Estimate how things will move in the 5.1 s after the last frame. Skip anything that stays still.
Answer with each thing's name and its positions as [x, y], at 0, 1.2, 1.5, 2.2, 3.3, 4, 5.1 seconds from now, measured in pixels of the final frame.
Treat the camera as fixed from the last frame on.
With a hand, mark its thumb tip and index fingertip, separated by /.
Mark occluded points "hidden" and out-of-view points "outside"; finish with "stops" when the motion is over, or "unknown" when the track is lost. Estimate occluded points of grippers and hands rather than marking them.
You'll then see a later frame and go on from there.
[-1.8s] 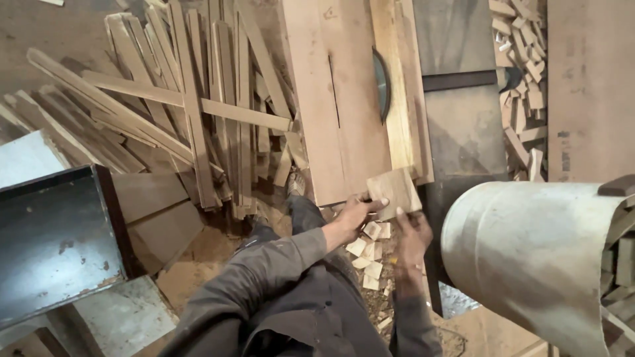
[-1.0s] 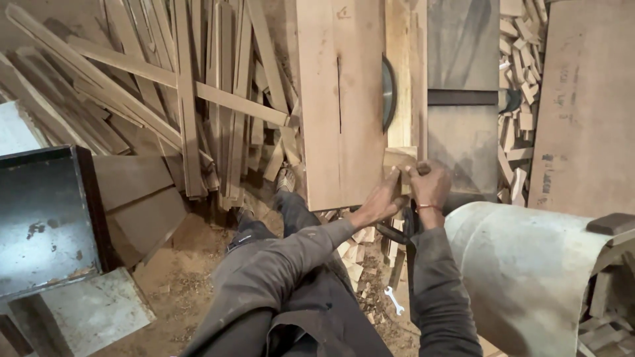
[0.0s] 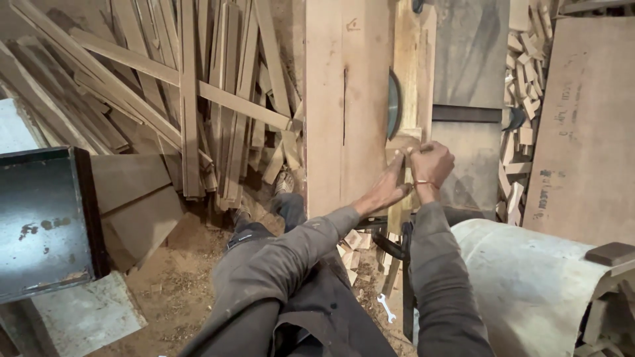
small square wooden block: [403, 147] [406, 130] [407, 127] [428, 148] [376, 270] [355, 273] hidden
left hand: [411, 188]/[403, 149] [419, 177]/[408, 139] [421, 173]/[410, 137] [391, 183]/[392, 167] [356, 259]/[362, 252] [340, 260]/[349, 262] [325, 253]/[329, 251]
right hand: [416, 149]/[421, 147] [414, 131]/[424, 132] [414, 127]/[425, 128] [439, 156]/[444, 157] [379, 292]/[384, 284] [376, 310]/[374, 299] [578, 352]/[572, 345]

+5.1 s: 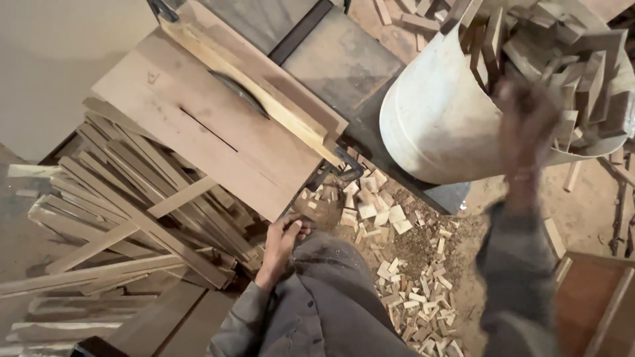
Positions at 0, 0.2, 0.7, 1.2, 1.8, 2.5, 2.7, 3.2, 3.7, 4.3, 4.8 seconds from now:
pale wooden block with brown grain: hidden hidden hidden [507, 78] [276, 204] [313, 194] [317, 201] [313, 171] [295, 120] [295, 116] [280, 104]
left hand: [298, 222]/[304, 217] [292, 221]/[298, 216] [286, 226]/[291, 219] [292, 216]/[296, 208] [273, 204]/[265, 202] [300, 215]/[301, 202] [289, 229]/[286, 213] [283, 204]/[273, 189] [309, 138]/[291, 121] [315, 134]/[296, 120] [303, 123]/[281, 110]
right hand: [502, 90]/[498, 89] [489, 14]/[512, 15] [486, 6]/[509, 3] [530, 127]/[527, 126] [356, 201]/[356, 187] [326, 182]/[318, 170] [346, 167]/[325, 175] [324, 165]/[323, 153] [304, 115]/[304, 105] [304, 115]/[311, 107] [287, 102]/[294, 94]

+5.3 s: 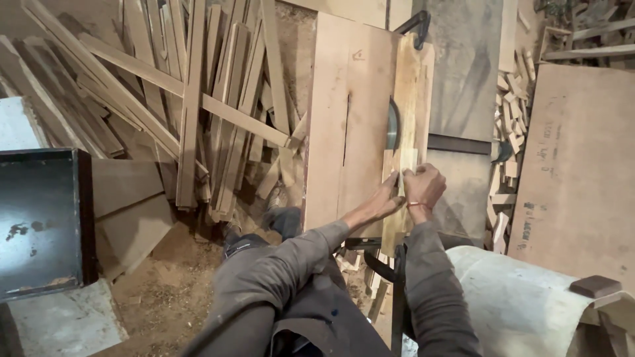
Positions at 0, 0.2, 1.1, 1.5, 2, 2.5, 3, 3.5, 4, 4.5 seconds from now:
pale wooden block with brown grain: [400, 166] [400, 162] [409, 135] [439, 132] [362, 233] [373, 247] [400, 201] [398, 196] [400, 179] [401, 166]
left hand: [406, 200]/[401, 168] [408, 207]/[404, 173] [413, 186]/[413, 157] [381, 208]/[386, 183] [337, 236]/[344, 225] [354, 250]/[354, 245] [388, 231]/[391, 201] [393, 232]/[395, 199] [395, 219]/[392, 186] [399, 207]/[394, 172]
right hand: [407, 170]/[417, 170] [406, 166]/[418, 166] [409, 137]/[420, 137] [438, 140]/[448, 137] [389, 269]/[397, 248] [382, 269]/[387, 259] [408, 210]/[413, 210] [408, 204]/[414, 205] [411, 185]/[416, 187] [412, 173]/[417, 174]

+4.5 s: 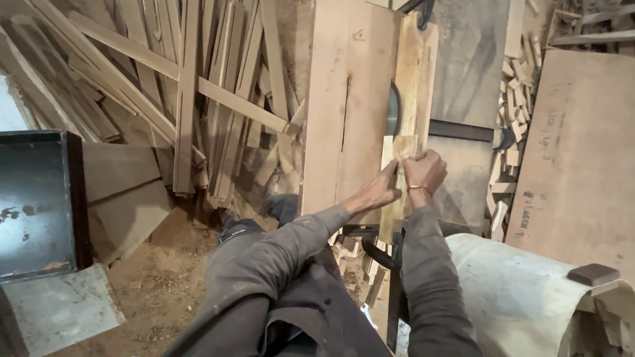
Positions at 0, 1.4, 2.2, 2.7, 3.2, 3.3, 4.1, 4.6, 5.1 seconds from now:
pale wooden block with brown grain: [400, 152] [414, 105] [371, 138] [372, 243] [401, 185] [400, 178] [399, 166] [402, 151] [402, 144]
left hand: [398, 193]/[393, 158] [398, 206]/[411, 188] [360, 150]/[372, 136] [359, 240]/[358, 233] [375, 210]/[381, 191] [385, 214]/[390, 189] [400, 212]/[398, 182] [403, 199]/[404, 168] [407, 191]/[405, 156]
right hand: [412, 159]/[417, 160] [415, 109]/[423, 110] [401, 244]/[409, 234] [394, 262]/[402, 247] [404, 195]/[414, 192] [404, 188]/[415, 184] [405, 173]/[416, 171] [408, 157]/[418, 157] [408, 149]/[421, 148]

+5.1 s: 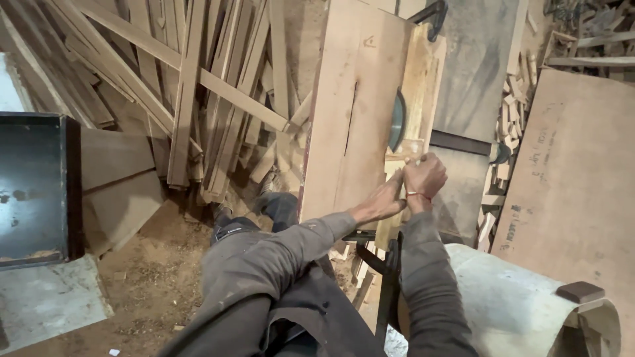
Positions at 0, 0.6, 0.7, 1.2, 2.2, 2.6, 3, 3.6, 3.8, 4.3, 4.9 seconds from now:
pale wooden block with brown grain: [404, 154] [407, 148] [409, 147] [421, 161] [399, 191] [397, 184] [398, 172] [402, 158] [403, 156] [405, 152] [417, 136]
left hand: [406, 201]/[406, 166] [416, 194]/[410, 162] [416, 193]/[411, 160] [399, 200]/[406, 175] [380, 222]/[390, 198] [390, 224]/[393, 197] [397, 220]/[400, 184] [401, 203]/[403, 167] [404, 202]/[404, 162] [409, 201]/[408, 162] [415, 182]/[414, 158]
right hand: [409, 159]/[421, 159] [408, 154]/[422, 153] [409, 152]/[422, 151] [424, 163]/[432, 166] [404, 201]/[409, 200] [404, 193]/[410, 195] [408, 181]/[414, 181] [412, 165]/[419, 166] [414, 162]/[420, 163] [414, 156]/[421, 157] [422, 143]/[432, 143]

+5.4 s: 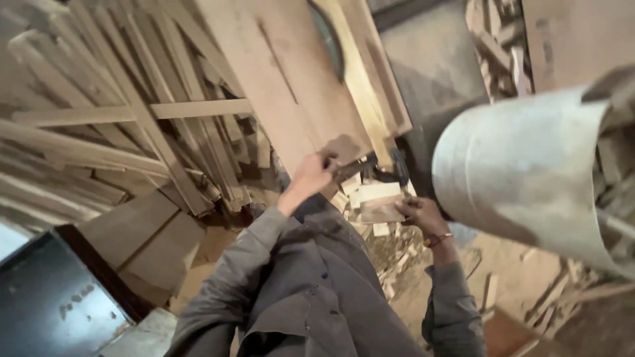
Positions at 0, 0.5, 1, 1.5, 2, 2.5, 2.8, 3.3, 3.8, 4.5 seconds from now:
greyish square wooden block: hidden hidden outside [423, 176] [375, 147] [368, 103] [369, 101] [363, 83] [358, 70] [353, 60]
left hand: [336, 163]/[335, 155] [326, 175]/[328, 168] [315, 175]/[314, 164] [402, 196]/[403, 166] [338, 151]/[339, 140] [375, 131]/[363, 103] [381, 132]/[365, 103] [379, 118]/[362, 86] [376, 104]/[356, 73] [382, 108]/[366, 71]
right hand: [402, 201]/[399, 204] [591, 169]/[589, 172] outside/[626, 136] [408, 207]/[456, 167] [388, 150]/[389, 142] [381, 107]/[386, 102] [380, 105]/[391, 102] [374, 85]/[385, 81] [370, 72]/[380, 68] [366, 59]/[377, 55]

